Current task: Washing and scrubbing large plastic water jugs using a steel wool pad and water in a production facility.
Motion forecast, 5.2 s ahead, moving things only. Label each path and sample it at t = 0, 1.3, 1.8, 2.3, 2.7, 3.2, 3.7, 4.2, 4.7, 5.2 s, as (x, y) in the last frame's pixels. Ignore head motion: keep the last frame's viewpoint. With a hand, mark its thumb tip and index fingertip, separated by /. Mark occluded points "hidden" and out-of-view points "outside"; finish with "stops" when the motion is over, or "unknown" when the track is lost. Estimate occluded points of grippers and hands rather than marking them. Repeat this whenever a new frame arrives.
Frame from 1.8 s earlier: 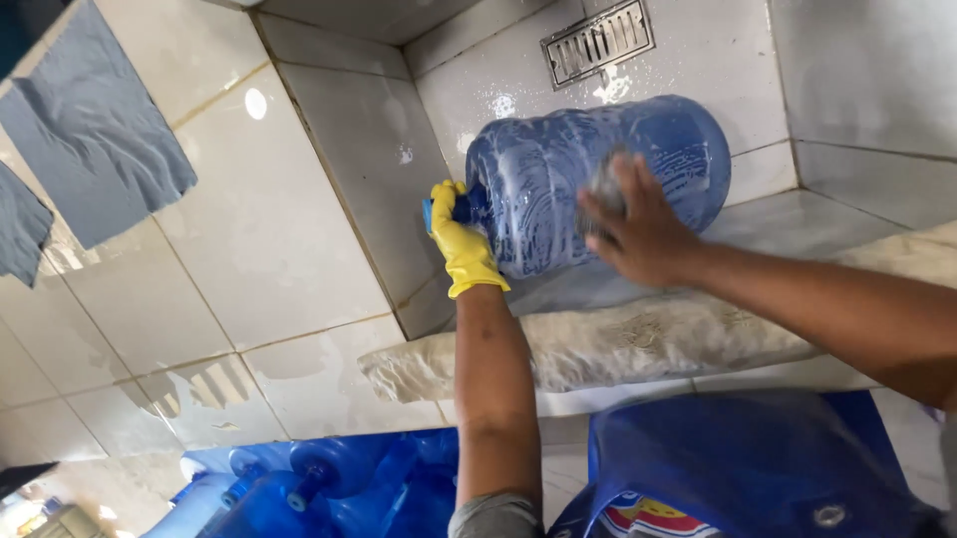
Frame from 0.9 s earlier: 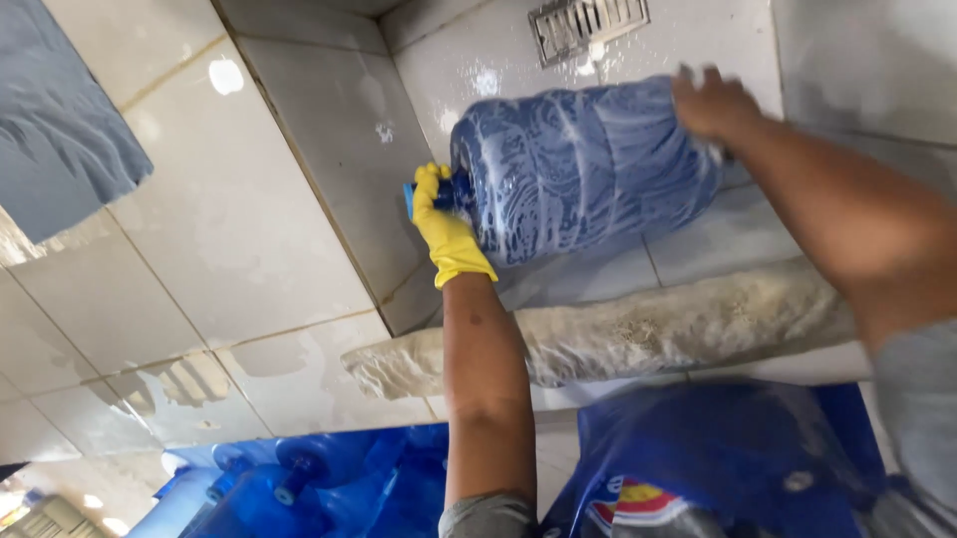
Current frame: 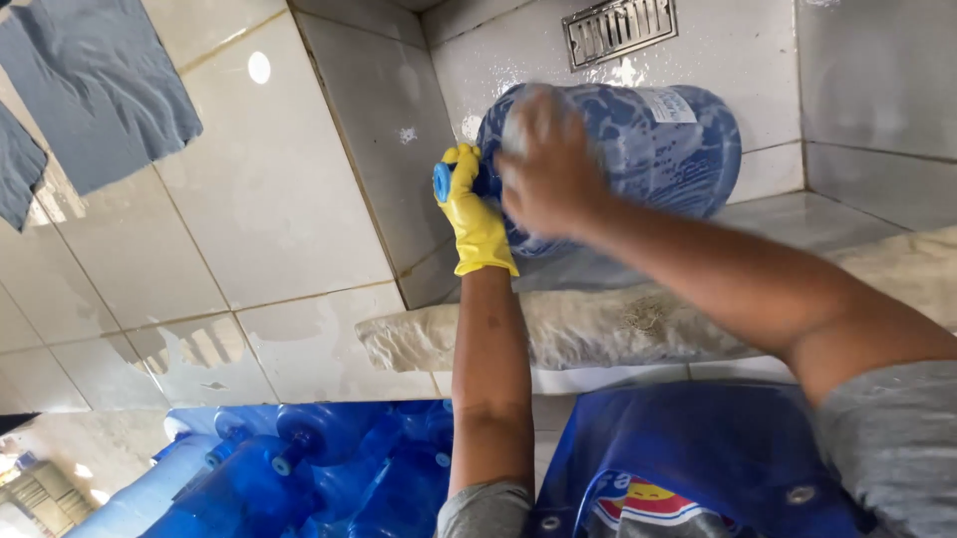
large blue plastic water jug: (606, 164) (608, 167) (607, 162) (607, 162) (620, 166) (607, 163) (607, 157) (635, 166) (644, 167) (644, 210)
steel wool pad: (529, 123) (572, 110) (628, 168) (722, 126) (563, 98) (642, 75) (669, 115) (586, 87) (651, 135) outside
small blue jug cap: (443, 182) (456, 185) (439, 181) (442, 176) (465, 173) (442, 177) (442, 181) (507, 164) (529, 165) (492, 252)
left hand: (471, 157)/(461, 160) (490, 172)/(472, 149) (465, 157)/(458, 165) (472, 158)/(459, 157) (502, 165)/(489, 144) (468, 157)/(457, 162) (468, 160)/(457, 164) (557, 157)/(526, 130) (577, 138)/(546, 131) (529, 219)/(516, 219)
right hand: (511, 162)/(512, 138) (549, 114)/(535, 97) (599, 193)/(587, 143) (692, 116)/(691, 106) (543, 113)/(534, 117) (620, 95)/(626, 76) (644, 141)/(643, 118) (555, 149)/(549, 110) (593, 185)/(595, 143) (895, 105)/(909, 55)

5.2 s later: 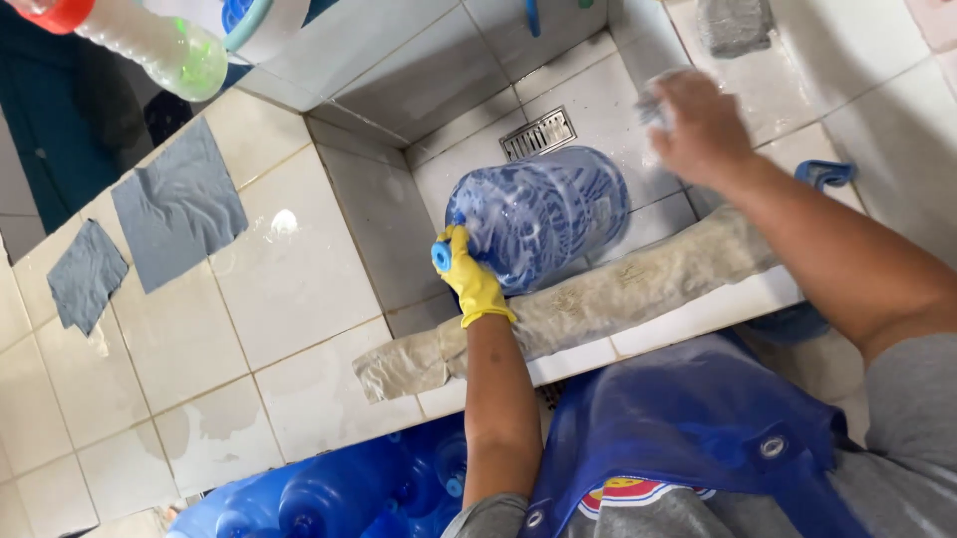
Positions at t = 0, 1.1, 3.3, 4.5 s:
large blue plastic water jug: (535, 217) (461, 202) (504, 212) (525, 223)
steel wool pad: (661, 102) (730, 122) stops
small blue jug cap: (441, 257) (331, 259) (427, 225) (492, 235)
blue plastic cap opener tool: (821, 179) (821, 179) (821, 179) (523, 216)
left hand: (462, 230)/(455, 234) (335, 232)/(330, 229) (464, 214)/(426, 199) (455, 204)/(509, 197)

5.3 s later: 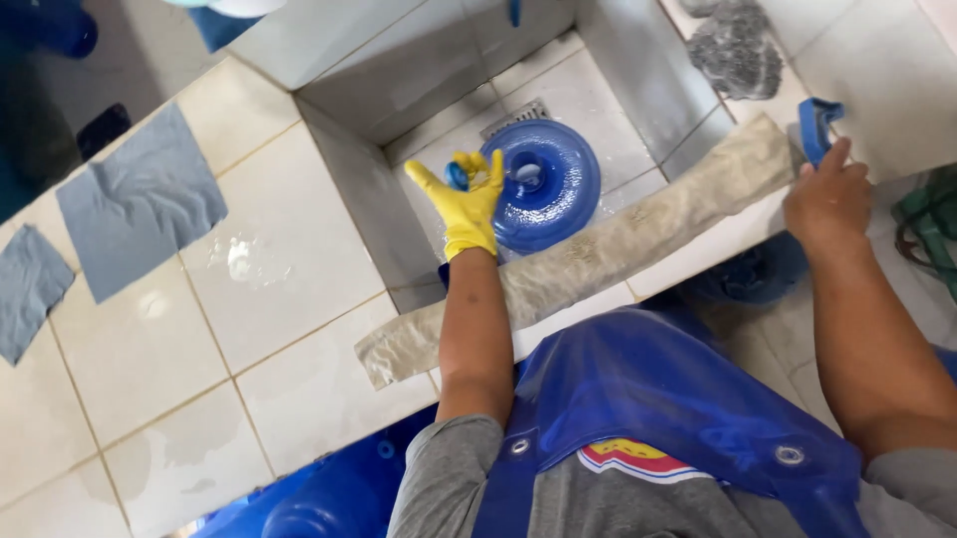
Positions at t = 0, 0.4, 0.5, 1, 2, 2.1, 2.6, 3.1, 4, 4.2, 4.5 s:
small blue jug cap: (459, 176) (486, 197) (494, 206) (472, 221) (489, 255) (487, 252) (476, 250) (480, 250) (481, 240) stops
blue plastic cap opener tool: (816, 138) (813, 175) (813, 175) (813, 175) hidden hidden hidden hidden hidden hidden hidden
left hand: (410, 163)/(451, 168) (471, 170)/(475, 186) (486, 173)/(488, 180) (441, 195)/(472, 180) (481, 216)/(490, 216) (476, 217)/(486, 217) (489, 242)/(498, 236) (493, 241)/(498, 238) (467, 209)/(483, 214) (460, 217)/(479, 222) (481, 224)/(490, 225)
right hand: (809, 165)/(849, 139) (553, 197)/(544, 187) (512, 202)/(516, 188) (475, 218)/(468, 208) (483, 253)/(482, 254) (482, 249)/(483, 244) (484, 265)/(475, 235) (486, 265)/(471, 235) (472, 236)/(477, 229) (468, 240)/(476, 231) (483, 254)/(476, 234)

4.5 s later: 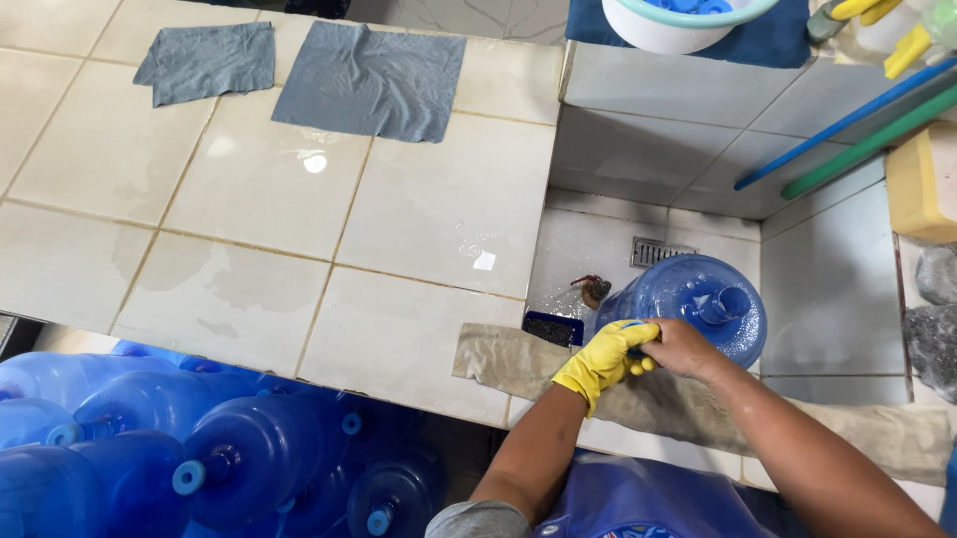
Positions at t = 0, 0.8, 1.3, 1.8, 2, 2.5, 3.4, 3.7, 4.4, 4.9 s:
left hand: (656, 326)/(658, 331) (637, 306)/(643, 317) (633, 302)/(643, 319) (656, 311)/(654, 324) (654, 316)/(654, 322) (642, 310)/(648, 327) (631, 305)/(641, 320) (636, 301)/(642, 317) (637, 305)/(643, 319) (637, 310)/(654, 327)
right hand: (635, 349)/(633, 328) (627, 330)/(636, 327) (628, 328)/(640, 327) (638, 339)/(645, 317) (633, 336)/(637, 321) (630, 336)/(631, 317) (637, 323)/(640, 316) (634, 321)/(644, 310) (638, 328)/(639, 309) (648, 311)/(649, 300)

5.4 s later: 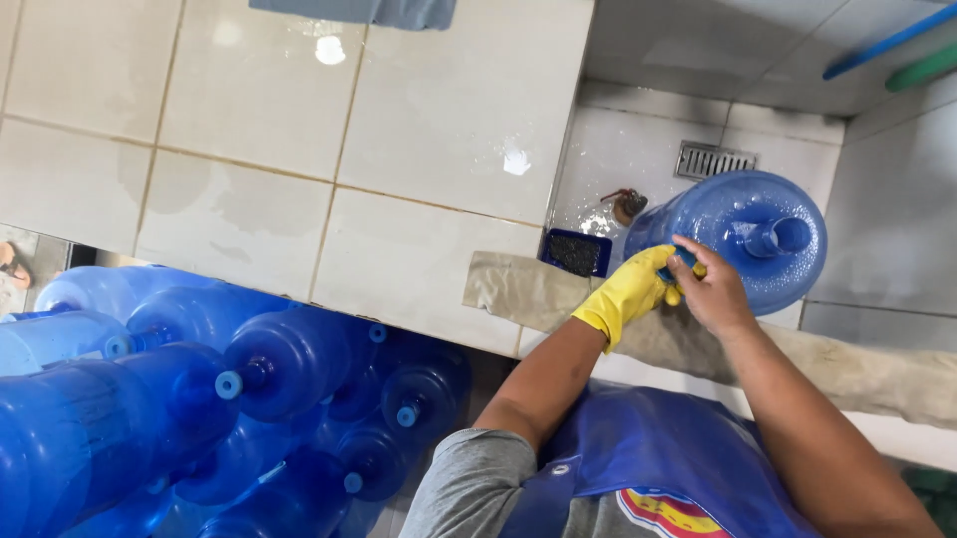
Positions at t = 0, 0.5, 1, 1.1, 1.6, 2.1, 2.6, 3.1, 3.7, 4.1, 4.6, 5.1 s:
small blue jug cap: (677, 265) (675, 261) (676, 258) (676, 259) (677, 264) (671, 258) (664, 248) (663, 249) (671, 256) stops
left hand: (673, 247)/(681, 256) (675, 235)/(681, 249) (688, 241)/(684, 250) (693, 241)/(689, 252) (681, 240)/(679, 252) (672, 232)/(673, 250) (661, 222)/(664, 240) (658, 223)/(673, 241) (673, 228)/(673, 247) (670, 229)/(677, 247) (670, 229)/(677, 246) (661, 223)/(671, 239)
right hand: (671, 255)/(674, 236) (666, 256)/(677, 244) (671, 262)/(693, 252) (668, 265)/(709, 233) (665, 269)/(673, 251) (666, 269)/(668, 249) (650, 255)/(654, 239) (657, 250)/(668, 238) (658, 258)/(663, 260) (660, 262)/(670, 258) (669, 260)/(669, 247) (654, 257)/(661, 238)

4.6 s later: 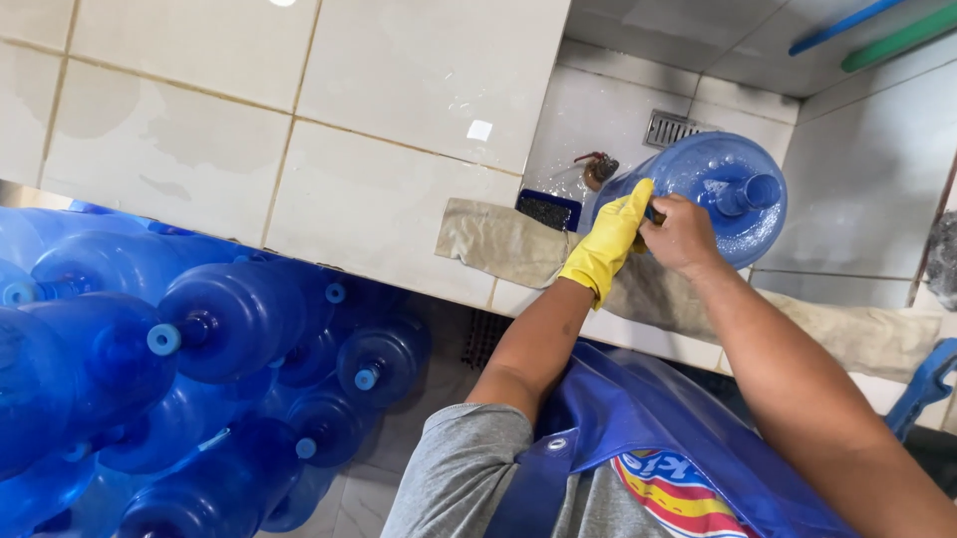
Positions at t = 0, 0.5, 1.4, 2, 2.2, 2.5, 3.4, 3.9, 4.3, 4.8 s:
small blue jug cap: (652, 212) (651, 212) (690, 169) (785, 205) (776, 204) (736, 178) (760, 132) (765, 66) (742, 77) hidden
red scrub brush: hidden hidden outside outside outside outside (815, 116) (812, 75) (792, 84) (706, 162)
left hand: (651, 189)/(656, 207) (643, 183)/(650, 200) (712, 157)/(685, 152) (799, 199)/(788, 189) (803, 196)/(767, 193) (739, 144)/(750, 160) (777, 79)/(799, 86) (760, 15)/(800, 16) (747, 28)/(776, 33) (653, 111)/(699, 111)
right hand: (645, 222)/(646, 210) (631, 218)/(639, 200) outside outside outside outside (815, 138)/(807, 123) outside outside (719, 198)/(704, 172)

